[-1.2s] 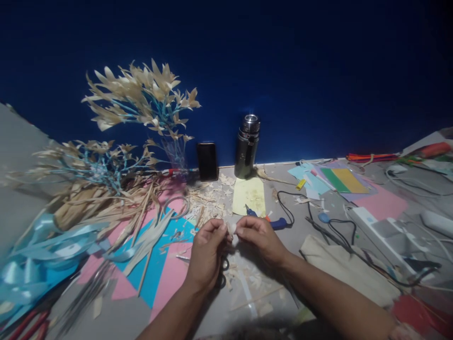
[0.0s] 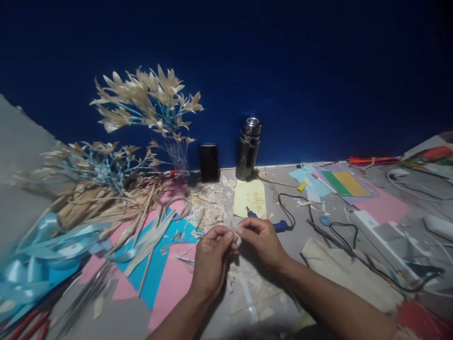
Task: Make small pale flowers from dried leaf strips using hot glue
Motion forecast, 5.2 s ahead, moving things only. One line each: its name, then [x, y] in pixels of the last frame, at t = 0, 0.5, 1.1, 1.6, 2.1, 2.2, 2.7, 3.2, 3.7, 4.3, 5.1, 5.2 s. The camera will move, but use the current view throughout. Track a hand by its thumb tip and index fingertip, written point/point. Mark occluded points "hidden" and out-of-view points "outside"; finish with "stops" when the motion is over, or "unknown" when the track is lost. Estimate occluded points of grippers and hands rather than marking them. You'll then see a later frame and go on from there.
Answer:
left hand: [235, 231]/[230, 236] [235, 231]/[230, 237] [238, 237]/[235, 236] [237, 237]/[234, 243] [237, 236]/[232, 243] [237, 237]/[232, 243] [233, 235]/[228, 244] [232, 236]/[226, 243] [237, 233]/[235, 238] [236, 242]/[234, 249] [239, 247]/[232, 251] [239, 249]/[232, 253]
right hand: [237, 230]/[239, 235] [235, 231]/[239, 239] [237, 232]/[240, 239] [237, 235]/[240, 242] [236, 236]/[242, 245] [237, 236]/[243, 245] [238, 235]/[238, 241] [236, 236]/[234, 238] [238, 233]/[237, 238] [240, 237]/[234, 228] [239, 239]/[235, 235] [237, 239]/[234, 235]

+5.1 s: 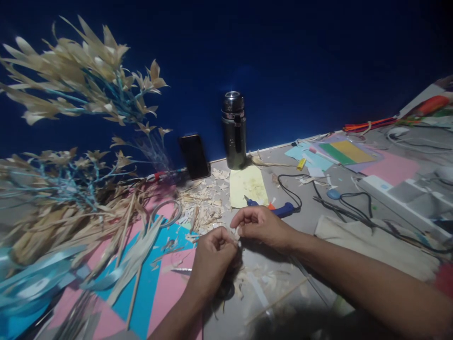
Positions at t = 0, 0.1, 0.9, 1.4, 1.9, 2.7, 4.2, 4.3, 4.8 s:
left hand: [241, 243]/[233, 250] [241, 245]/[233, 252] [240, 237]/[246, 247] [242, 242]/[242, 247] [245, 239]/[243, 251] [242, 245]/[241, 254] [233, 239]/[233, 248] [236, 237]/[235, 246] [235, 241]/[231, 248]

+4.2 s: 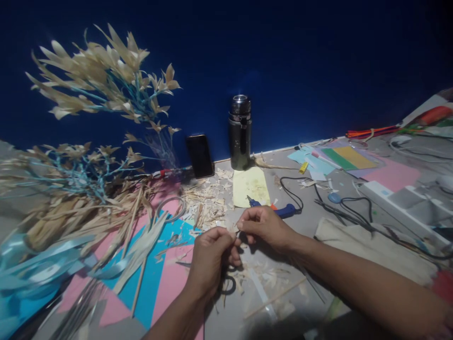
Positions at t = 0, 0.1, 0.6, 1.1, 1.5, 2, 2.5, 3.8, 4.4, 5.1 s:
left hand: [237, 235]/[236, 244] [239, 233]/[238, 241] [238, 237]/[234, 243] [230, 229]/[228, 239] [232, 229]/[230, 240] [233, 229]/[234, 239] [232, 231]/[233, 243] [239, 228]/[240, 237] [243, 232]/[242, 241] [242, 232]/[238, 235]

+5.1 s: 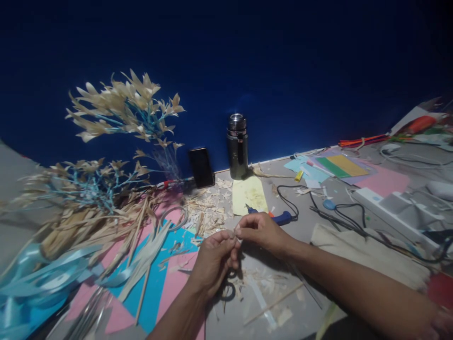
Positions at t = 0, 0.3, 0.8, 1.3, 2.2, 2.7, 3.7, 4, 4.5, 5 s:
small pale dried-leaf flower: [237, 235] [236, 235] [234, 234] [225, 231] [216, 227] [216, 225] [211, 221] [218, 226] [227, 235] [228, 232]
tiny dried leaf strip: hidden hidden hidden hidden hidden [214, 171] [219, 211] [230, 228] [232, 242] [233, 236]
left hand: [241, 238]/[237, 241] [239, 237]/[238, 239] [235, 234]/[233, 244] [228, 228]/[225, 238] [217, 222]/[217, 235] [218, 221]/[215, 234] [210, 220]/[210, 225] [217, 222]/[221, 220] [228, 231]/[226, 237] [228, 231]/[221, 234]
right hand: [234, 234]/[238, 237] [235, 233]/[239, 239] [236, 235]/[237, 235] [253, 187]/[248, 186] [214, 184]/[214, 179] [218, 176]/[216, 177] [220, 212]/[223, 214] [232, 235]/[233, 238] [234, 241]/[237, 244] [234, 237]/[236, 238]

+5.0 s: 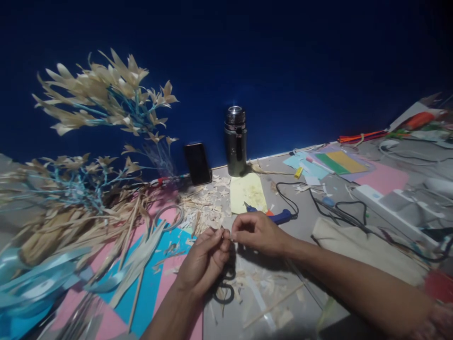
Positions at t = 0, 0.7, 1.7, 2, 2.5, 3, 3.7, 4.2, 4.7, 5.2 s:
small pale dried-leaf flower: [226, 233] [224, 234] [228, 235] [225, 237] [225, 232] [223, 232] [219, 211] [217, 212] stops
blue hot glue gun: [267, 215] [267, 215] [267, 215] [267, 215] [267, 215] [267, 215] [266, 221] [266, 188] [250, 206] [251, 208]
left hand: [226, 232]/[219, 235] [224, 231]/[224, 231] [232, 237]/[229, 242] [225, 231]/[223, 237] [224, 231]/[221, 235] [225, 231]/[216, 238] [219, 205]/[214, 211] [218, 209]/[212, 213] [218, 211]/[214, 216] [219, 212]/[213, 217]
right hand: [232, 239]/[234, 240] [235, 227]/[239, 228] [232, 233]/[232, 233] [229, 240]/[233, 239] [234, 238]/[236, 241] [242, 236]/[242, 238] [281, 224]/[272, 216] [267, 203]/[262, 200] [255, 221]/[250, 221] [256, 223]/[247, 219]

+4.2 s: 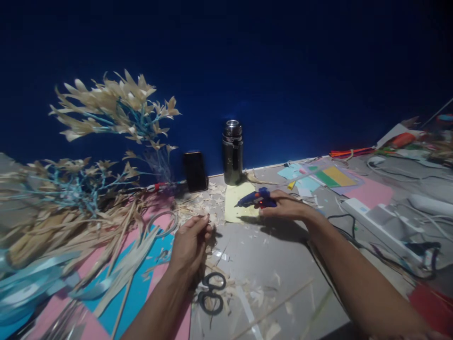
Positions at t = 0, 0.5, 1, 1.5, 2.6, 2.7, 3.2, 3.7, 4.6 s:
small pale dried-leaf flower: [211, 220] [210, 224] [212, 223] [212, 223] [214, 223] [214, 222] [214, 221] [231, 236] [235, 237]
blue hot glue gun: [258, 198] [242, 215] [243, 217] [243, 217] [247, 218] [247, 218] [255, 241] stops
left hand: [212, 216]/[206, 221] [212, 218]/[208, 224] [213, 219]/[206, 224] [213, 220]/[208, 225] [215, 221]/[208, 227] [214, 220]/[207, 226] [216, 220]/[208, 226] [233, 234]/[225, 240] [236, 234]/[235, 242]
right hand: [260, 213]/[256, 209] [247, 230]/[243, 229] [248, 231]/[240, 228] [248, 233]/[239, 228] unknown

